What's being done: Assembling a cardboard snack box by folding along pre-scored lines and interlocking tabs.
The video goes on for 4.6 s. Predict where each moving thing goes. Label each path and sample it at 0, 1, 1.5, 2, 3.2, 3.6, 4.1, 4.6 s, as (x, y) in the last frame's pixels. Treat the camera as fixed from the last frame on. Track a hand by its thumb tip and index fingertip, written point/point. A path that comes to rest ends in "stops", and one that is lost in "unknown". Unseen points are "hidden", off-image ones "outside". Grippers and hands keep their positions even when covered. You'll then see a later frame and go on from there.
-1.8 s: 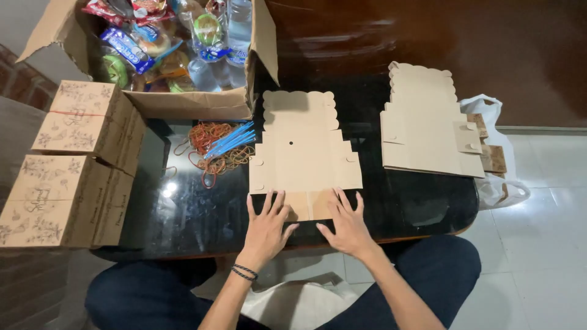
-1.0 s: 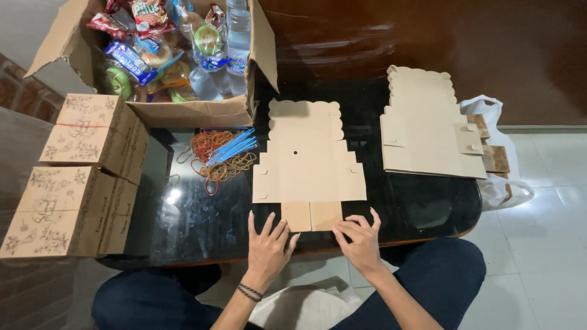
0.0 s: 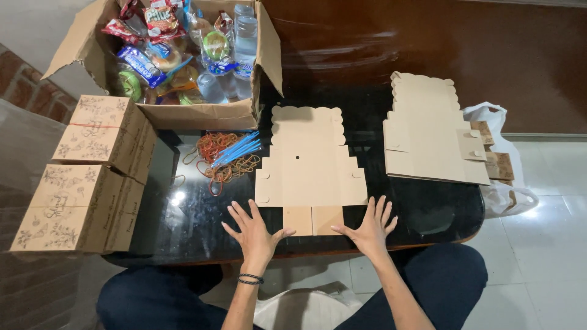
scalloped cardboard snack box blank: (309, 173) (309, 173) (310, 173) (309, 171) (311, 172) (305, 191) stops
left hand: (291, 234)/(249, 202) (291, 230)/(279, 196) (293, 239)/(280, 183) (291, 238)/(282, 176) (290, 226)/(284, 206) (285, 228)/(280, 232) (283, 223)/(249, 188) (285, 224)/(268, 188)
right hand: (332, 226)/(372, 197) (339, 216)/(370, 188) (328, 221)/(344, 185) (327, 224)/(337, 174) (330, 220)/(338, 204) (332, 222)/(335, 225) (327, 216)/(364, 184) (326, 218)/(342, 190)

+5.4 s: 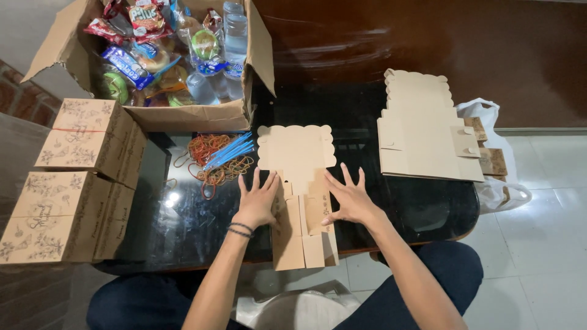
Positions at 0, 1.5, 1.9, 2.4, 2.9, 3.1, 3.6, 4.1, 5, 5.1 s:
scalloped cardboard snack box blank: (299, 195) (300, 214) (301, 213) (302, 214) (301, 214) (301, 214) (300, 212) (299, 211) (303, 190) (302, 190)
left hand: (276, 228)/(277, 178) (278, 212)/(251, 187) (281, 210)/(263, 182) (283, 212)/(274, 181) (277, 213)/(275, 169) (274, 205)/(279, 161) (272, 205)/(278, 171) (276, 205)/(273, 182) (272, 262)/(285, 247) (278, 261)/(286, 245)
right hand: (320, 227)/(322, 179) (320, 203)/(347, 179) (321, 202)/(334, 183) (319, 204)/(324, 180) (320, 207)/(321, 170) (317, 209)/(318, 164) (320, 206)/(318, 169) (325, 204)/(329, 183) (328, 265)/(325, 241) (329, 262)/(322, 240)

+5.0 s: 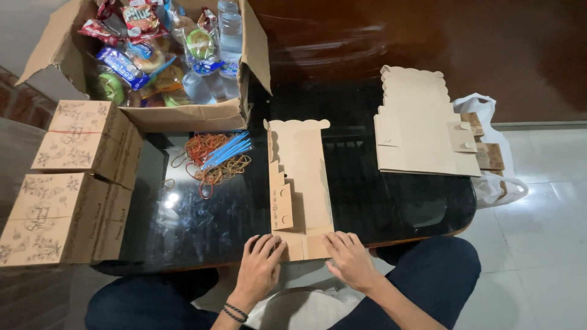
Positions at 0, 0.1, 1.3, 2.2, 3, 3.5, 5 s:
left hand: (271, 260)/(283, 244) (277, 259)/(285, 243) (275, 271)/(275, 236) (285, 221)/(278, 232) (282, 213)/(273, 204) (288, 227)/(297, 213) (298, 239)/(293, 221)
right hand: (327, 262)/(323, 238) (327, 259)/(321, 238) (336, 258)/(330, 225) (326, 220)/(328, 222) (325, 214)/(337, 197) (284, 243)/(290, 213) (316, 240)/(327, 222)

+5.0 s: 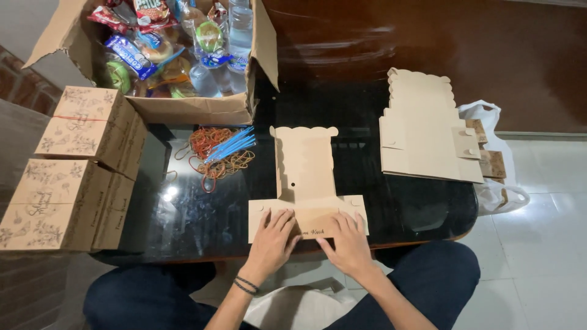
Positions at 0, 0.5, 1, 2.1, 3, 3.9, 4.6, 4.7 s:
scalloped cardboard snack box blank: (307, 191) (304, 189) (302, 184) (303, 179) (306, 184) (314, 211) (306, 223) (306, 223)
left hand: (300, 235)/(295, 217) (303, 236)/(313, 228) (292, 232)/(309, 224) (296, 231)/(309, 223) (298, 227)/(272, 188) (300, 228)/(301, 207) (300, 220)/(290, 199) (297, 217)/(287, 197)
right hand: (317, 237)/(329, 221) (324, 174)/(336, 154) (337, 167)/(330, 151) (331, 157)/(334, 159) (344, 175)/(337, 176) (338, 209)/(337, 199) (340, 208)/(335, 207) (340, 206)/(336, 205)

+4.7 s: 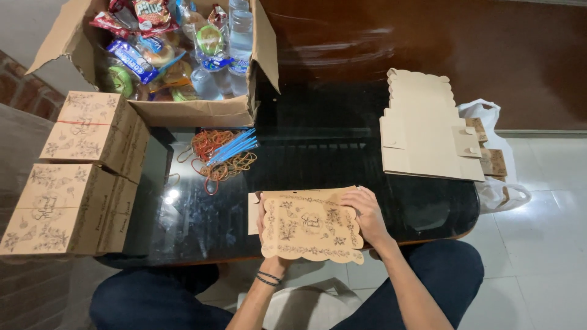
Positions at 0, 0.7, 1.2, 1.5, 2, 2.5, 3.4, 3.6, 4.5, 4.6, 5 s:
scalloped cardboard snack box blank: (309, 223) (311, 223) (308, 226) (301, 226) (302, 225) (302, 225) (303, 225) (304, 227) (304, 209) (303, 204) (303, 194)
left hand: (300, 217)/(289, 197) (278, 221)/(269, 201) (282, 218)/(278, 199) (282, 219)/(282, 199) (286, 222)/(284, 200) (263, 242)/(258, 218) (271, 251)/(261, 223) (299, 242)/(287, 211) (323, 252)/(303, 216) stops
right hand: (343, 205)/(338, 205) (347, 196)/(343, 200) (348, 202)/(341, 203) (343, 208)/(336, 202) (312, 209)/(332, 193) (277, 210)/(287, 190) (300, 206)/(309, 185) (316, 222)/(328, 194) (341, 195)/(324, 200) (338, 178)/(319, 180) (331, 153)/(317, 155)

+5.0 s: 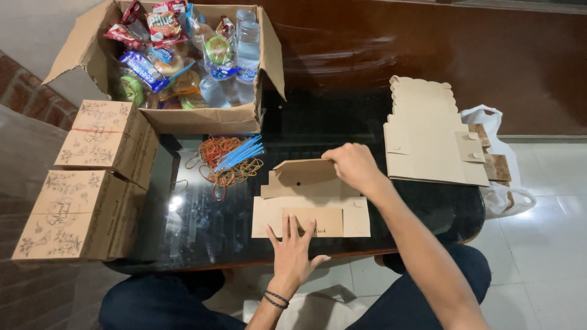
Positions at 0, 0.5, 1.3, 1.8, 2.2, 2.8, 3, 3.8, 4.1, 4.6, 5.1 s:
left hand: (329, 256)/(313, 220) (328, 255)/(313, 219) (330, 255)/(312, 220) (308, 212)/(299, 210) (307, 205)/(296, 198) (303, 232)/(303, 216) (301, 231)/(297, 222) (304, 231)/(298, 215) (304, 233)/(299, 208) (304, 233)/(298, 207) (306, 227)/(304, 207)
right hand: (337, 159)/(324, 161) (328, 185)/(318, 179) (323, 215)/(318, 199) (330, 202)/(320, 190) (329, 208)/(319, 192) (309, 218)/(316, 193) (305, 219)/(316, 192) (270, 201)/(276, 177) (299, 185)/(308, 162) (336, 196)/(352, 170) (338, 218)/(360, 185)

